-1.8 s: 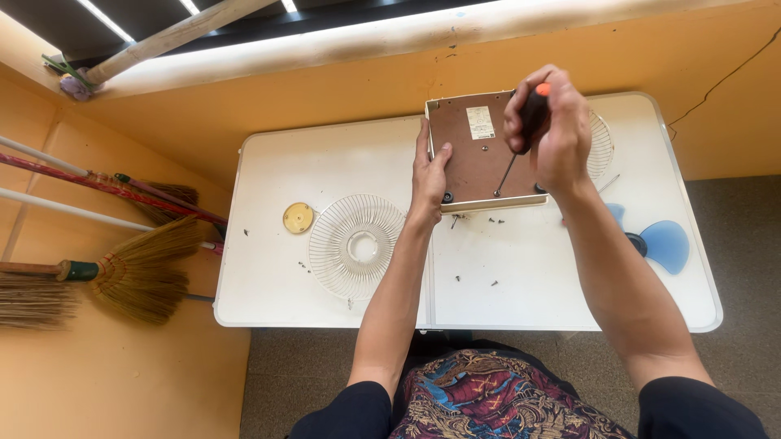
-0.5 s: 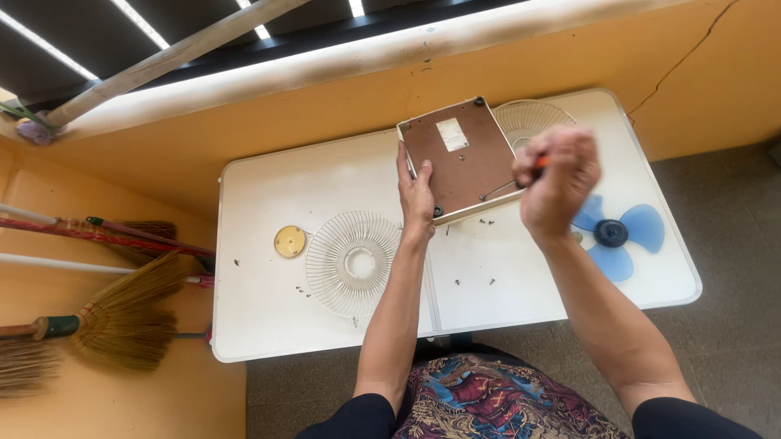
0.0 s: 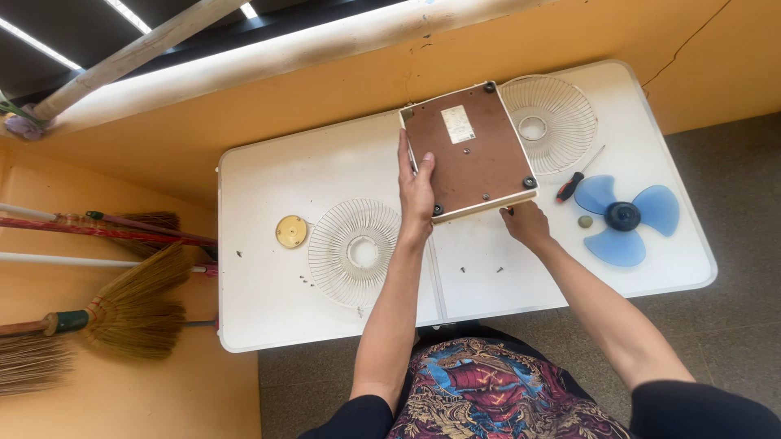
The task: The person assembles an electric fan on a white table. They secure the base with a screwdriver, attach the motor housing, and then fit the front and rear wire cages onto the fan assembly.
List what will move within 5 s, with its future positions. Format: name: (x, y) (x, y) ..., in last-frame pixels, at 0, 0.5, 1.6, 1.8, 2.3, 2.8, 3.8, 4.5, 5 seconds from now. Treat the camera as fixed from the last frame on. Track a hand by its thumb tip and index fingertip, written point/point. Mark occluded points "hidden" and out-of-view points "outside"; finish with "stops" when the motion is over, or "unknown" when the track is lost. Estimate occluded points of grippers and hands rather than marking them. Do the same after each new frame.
long black and orange screwdriver: (509, 212) hidden (514, 94) (511, 98) (513, 105) (570, 30) (518, 38) (501, 40) (501, 36)
right hand: (501, 211)/(506, 204) (510, 188)/(511, 174) (488, 103)/(488, 98) (493, 103)/(493, 100) (494, 107)/(493, 105) (548, 37)/(559, 15) outside (507, 8)/outside (509, 8)/outside

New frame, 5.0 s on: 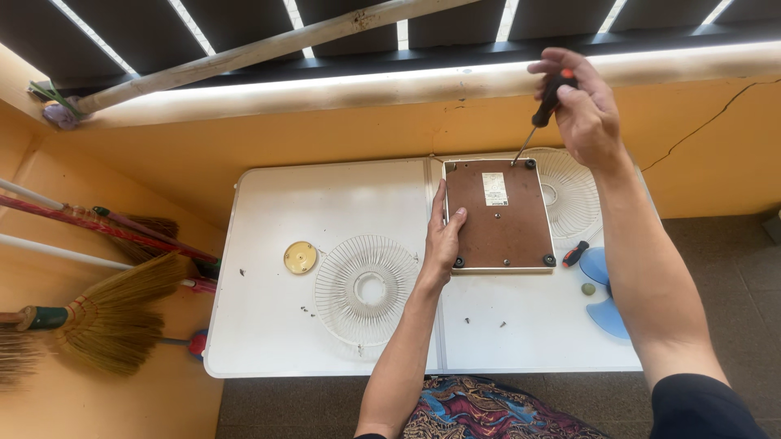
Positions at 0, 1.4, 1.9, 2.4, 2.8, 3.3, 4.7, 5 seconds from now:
white fan body with brown base plate: (498, 215) (495, 214) (477, 211) (489, 220) (493, 218) (492, 219) (484, 214) (485, 217)
long black and orange screwdriver: (543, 113) (551, 125) (532, 129) (531, 125) (539, 121) (539, 125) (550, 127) (537, 122)
small metal screw: (512, 163) (513, 164) (490, 158) (509, 169) stops
left hand: (461, 211)/(444, 182) (461, 210)/(441, 182) (440, 210)/(421, 184) (454, 214)/(435, 186) (459, 213)/(440, 185) (458, 214)/(439, 185) (450, 210)/(432, 183) (451, 212)/(433, 186)
right hand: (554, 93)/(550, 64) (558, 88)/(559, 89) (532, 94)/(552, 95) (518, 101)/(538, 91) (556, 95)/(550, 88) (556, 99)/(554, 89) (563, 89)/(560, 86) (532, 105)/(548, 90)

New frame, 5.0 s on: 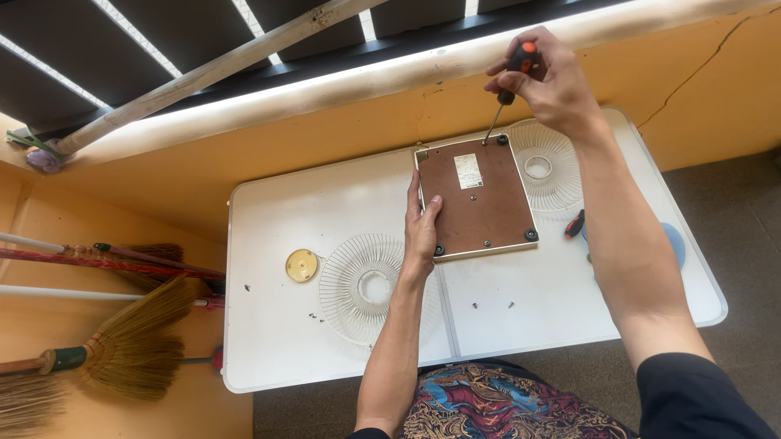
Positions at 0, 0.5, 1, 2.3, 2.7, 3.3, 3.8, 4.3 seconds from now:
white fan body with brown base plate: (473, 198) (503, 207) (513, 215) (472, 200) (469, 204) (481, 207) (492, 211) (493, 210)
long black and orange screwdriver: (506, 94) (543, 89) (565, 104) hidden (545, 266) (566, 124) (478, 143) (476, 140)
small metal screw: (484, 143) (522, 156) (539, 167) (486, 158) stops
small metal screw: hidden hidden hidden hidden hidden (531, 111) (459, 155) (462, 159)
left hand: (437, 199)/(417, 174) (468, 202)/(449, 169) (480, 208)/(462, 171) (436, 201)/(416, 173) (433, 206)/(411, 177) (447, 209)/(424, 177) (457, 209)/(435, 177) (459, 208)/(439, 175)
right hand: (497, 77)/(512, 58) (524, 58)/(527, 60) (543, 81)/(579, 65) (499, 230)/(499, 227) (479, 235)/(482, 230) (534, 115)/(537, 110) (468, 153)/(462, 147) (468, 159)/(466, 151)

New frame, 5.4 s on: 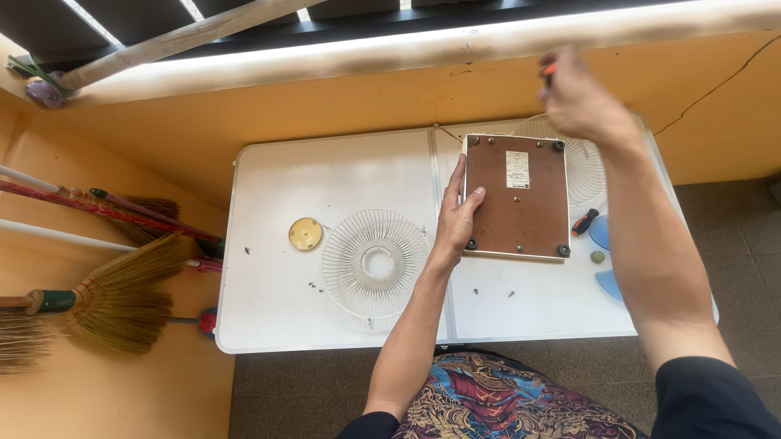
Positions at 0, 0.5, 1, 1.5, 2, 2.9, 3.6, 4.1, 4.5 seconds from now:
long black and orange screwdriver: (549, 78) (536, 97) (534, 95) (535, 95) (529, 94) (523, 95) (516, 92) (506, 92) (503, 89)
right hand: (547, 85)/(548, 61) (547, 75)/(559, 61) (542, 73)/(556, 59) (543, 72)/(557, 57) (534, 69)/(541, 44) (514, 80)/(527, 42) (503, 82)/(517, 46) (511, 82)/(507, 48) (498, 75)/(500, 39)

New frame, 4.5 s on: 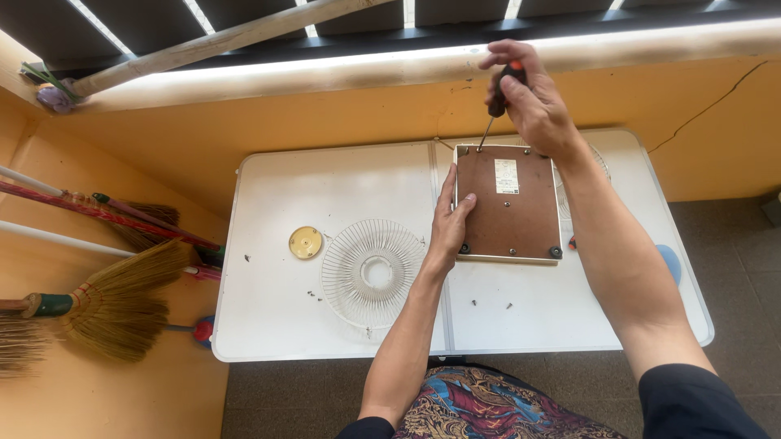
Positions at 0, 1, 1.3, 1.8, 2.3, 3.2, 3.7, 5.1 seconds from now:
white fan body with brown base plate: (506, 202) (509, 204) (511, 206) (508, 206) (503, 204) (468, 195) (422, 198) (492, 230)
long black and orange screwdriver: (499, 104) (488, 108) (504, 107) (511, 117) (506, 113) (479, 127) (615, 194) (562, 278)
small metal screw: (480, 150) (481, 151) (485, 151) (480, 154) (474, 153) (433, 153) hidden hidden
left hand: (474, 199)/(455, 167) (474, 199)/(457, 167) (478, 198)/(460, 166) (473, 201)/(455, 170) (468, 200)/(450, 170) (426, 196)/(409, 177) (380, 209)/(368, 191) (410, 239)/(411, 216)
right hand: (494, 90)/(497, 57) (484, 92)/(476, 72) (491, 92)/(503, 77) (507, 97)/(516, 73) (494, 85)/(508, 78) (477, 108)/(492, 100) (615, 169)/(626, 167) (592, 249)/(576, 234)

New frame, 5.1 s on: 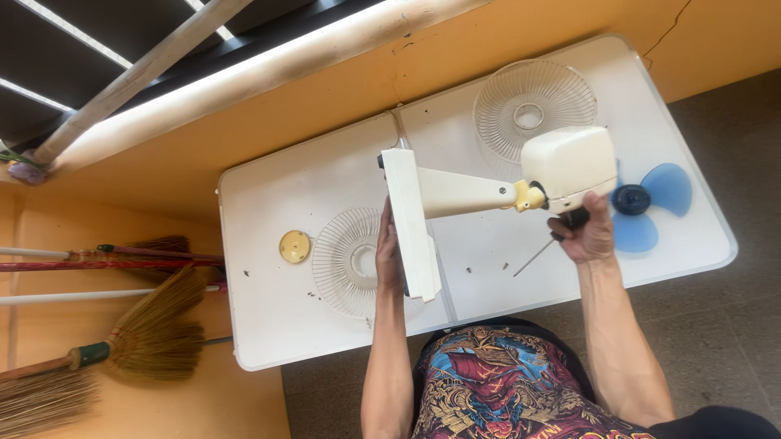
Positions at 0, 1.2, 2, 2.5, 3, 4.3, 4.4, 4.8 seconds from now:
white fan body with brown base plate: (476, 195) (468, 195) (466, 213) (458, 210) (453, 210) (461, 207) stops
long black and orange screwdriver: (560, 230) (516, 181) (507, 192) (559, 315) (546, 320) (488, 159) (488, 157) (494, 141)
small metal screw: (505, 266) (505, 266) (505, 266) (505, 266) (488, 280) hidden hidden hidden
left hand: (393, 224)/(390, 198) (447, 226)/(434, 219) (489, 187)/(458, 138) (478, 187)/(452, 143) (475, 187)/(450, 144) (478, 180)/(458, 138) stops
right hand: (587, 194)/(570, 176) (471, 208)/(493, 141) (468, 205)/(495, 138) (504, 264)/(500, 258) (502, 273)/(502, 270) (471, 154)/(472, 149) (469, 155)/(473, 150) (468, 154)/(473, 143)

